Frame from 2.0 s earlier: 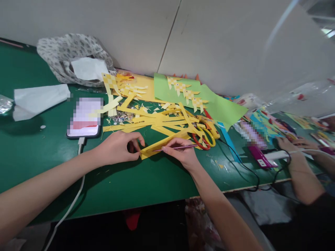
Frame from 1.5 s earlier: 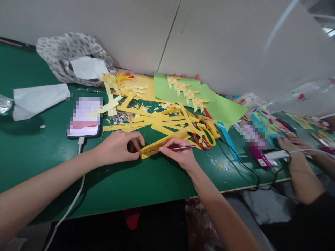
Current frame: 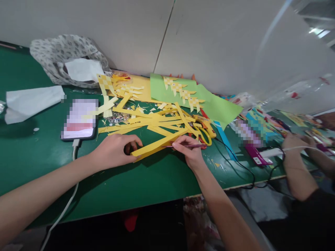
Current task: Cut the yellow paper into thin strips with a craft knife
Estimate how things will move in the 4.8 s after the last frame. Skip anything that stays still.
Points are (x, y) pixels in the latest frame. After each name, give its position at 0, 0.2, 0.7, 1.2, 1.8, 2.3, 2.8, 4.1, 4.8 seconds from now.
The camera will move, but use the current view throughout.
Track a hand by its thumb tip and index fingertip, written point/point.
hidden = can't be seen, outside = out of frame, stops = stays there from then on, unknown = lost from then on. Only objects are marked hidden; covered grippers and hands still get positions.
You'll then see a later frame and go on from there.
yellow paper sheet: (157, 146) (156, 144) (151, 121) (157, 121) (153, 132) (154, 131) (151, 161) (145, 150) (141, 150)
purple craft knife: (188, 146) (189, 148) (166, 144) (171, 145) (215, 143) (186, 144) (183, 158) (176, 161) (197, 148)
left hand: (137, 155)/(140, 149) (139, 146)/(137, 145) (142, 138)/(136, 130) (142, 139)/(136, 132) (138, 135)/(131, 142) (131, 134)/(135, 124) (132, 144)/(136, 152) (126, 141)/(136, 134) (134, 142)/(136, 141)
right hand: (172, 144)/(176, 146) (181, 141)/(178, 142) (145, 138)/(161, 138) (150, 140)/(167, 140) (190, 137)/(210, 139) (173, 148)/(181, 147) (164, 160)/(172, 162) (166, 163)/(162, 154) (192, 144)/(185, 135)

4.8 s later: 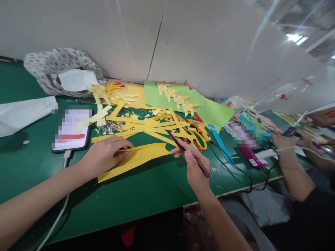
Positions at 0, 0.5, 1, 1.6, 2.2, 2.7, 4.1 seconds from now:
purple craft knife: (189, 154) (173, 138) (162, 142) (162, 141) (164, 142) (176, 140) (184, 140)
right hand: (184, 150)/(177, 141) (163, 138)/(164, 139) (152, 142)/(159, 143) (151, 143)/(159, 143) (155, 143)/(162, 144) (167, 141)/(173, 142) (170, 142)/(176, 143)

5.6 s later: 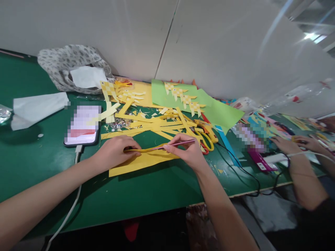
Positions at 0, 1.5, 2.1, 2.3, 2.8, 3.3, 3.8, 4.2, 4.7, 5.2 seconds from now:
yellow paper sheet: (144, 160) (144, 161) (145, 161) (148, 163) (151, 156) (152, 160) (154, 158) (157, 162) (158, 155) (156, 159)
purple craft knife: (176, 144) (172, 145) (179, 147) (184, 147) (183, 141) (171, 143) (182, 139) (164, 147) (184, 139) (176, 139)
left hand: (139, 152)/(139, 152) (139, 152)/(139, 152) (136, 155)/(138, 150) (132, 155)/(137, 151) (141, 150)/(138, 152) (139, 151)/(137, 151) (132, 151)/(133, 151) (139, 150)/(135, 150) stops
right hand: (164, 147)/(169, 148) (159, 148)/(165, 148) (168, 148)/(173, 149) (173, 148)/(178, 149) (166, 141)/(174, 144) (167, 141)/(174, 144) (177, 136)/(178, 134) (158, 142)/(155, 141) (176, 133)/(172, 127) (164, 140)/(161, 142)

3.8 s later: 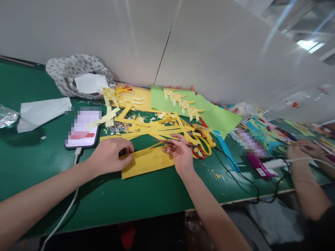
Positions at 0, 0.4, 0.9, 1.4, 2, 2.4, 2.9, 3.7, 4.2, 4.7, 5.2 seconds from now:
yellow paper sheet: (150, 161) (153, 165) (154, 158) (152, 162) (153, 155) (153, 161) (154, 165) (153, 160) (152, 166) (152, 167) (155, 165)
purple craft knife: (178, 142) (159, 150) (179, 143) (171, 143) (175, 136) (168, 145) (169, 147) (177, 146) (168, 150) (167, 150) (180, 150)
left hand: (129, 154)/(130, 153) (136, 153)/(132, 153) (136, 153)/(133, 153) (136, 153)/(137, 152) (136, 153)/(137, 151) (136, 153)/(137, 152) (137, 157)/(138, 154) stops
right hand: (173, 140)/(174, 138) (153, 145)/(151, 144) (171, 136)/(168, 131) (159, 143)/(157, 145) (163, 135)/(167, 138) (162, 142)/(166, 146) (159, 148)/(162, 149) (163, 152)/(166, 151) (156, 151)/(159, 152) (154, 151)/(157, 153) (168, 150)/(172, 152)

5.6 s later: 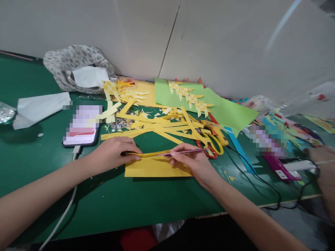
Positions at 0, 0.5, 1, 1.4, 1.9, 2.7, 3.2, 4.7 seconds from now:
yellow paper sheet: (159, 166) (158, 167) (159, 165) (160, 165) (162, 165) (163, 162) (164, 164) (168, 165)
purple craft knife: (187, 151) (178, 151) (187, 148) (190, 149) (193, 151) (181, 146) (185, 149) (192, 150)
left hand: (139, 156)/(141, 155) (139, 156)/(141, 155) (138, 156)/(141, 156) (139, 156)/(140, 155) (132, 154)/(131, 156) (137, 153)/(137, 155) (139, 154)/(138, 155) (139, 155)/(137, 156)
right hand: (170, 153)/(172, 154) (164, 153)/(166, 154) (174, 150)/(176, 152) (177, 150)/(179, 152) (179, 152)/(181, 153) (166, 148)/(168, 150) (168, 152)/(170, 152) (179, 151)/(182, 153)

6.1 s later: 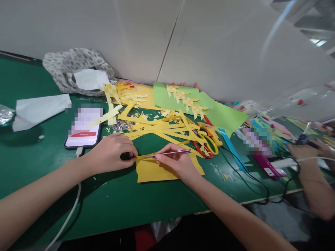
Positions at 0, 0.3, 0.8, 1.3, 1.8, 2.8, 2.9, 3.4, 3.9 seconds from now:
purple craft knife: (171, 153) (170, 152) (171, 152) (177, 153) (170, 153) (170, 154) stops
right hand: (155, 157)/(160, 156) (154, 156)/(158, 156) (156, 155)/(160, 156) (163, 155)/(167, 156) (154, 157)/(159, 157) (152, 157)/(158, 157) stops

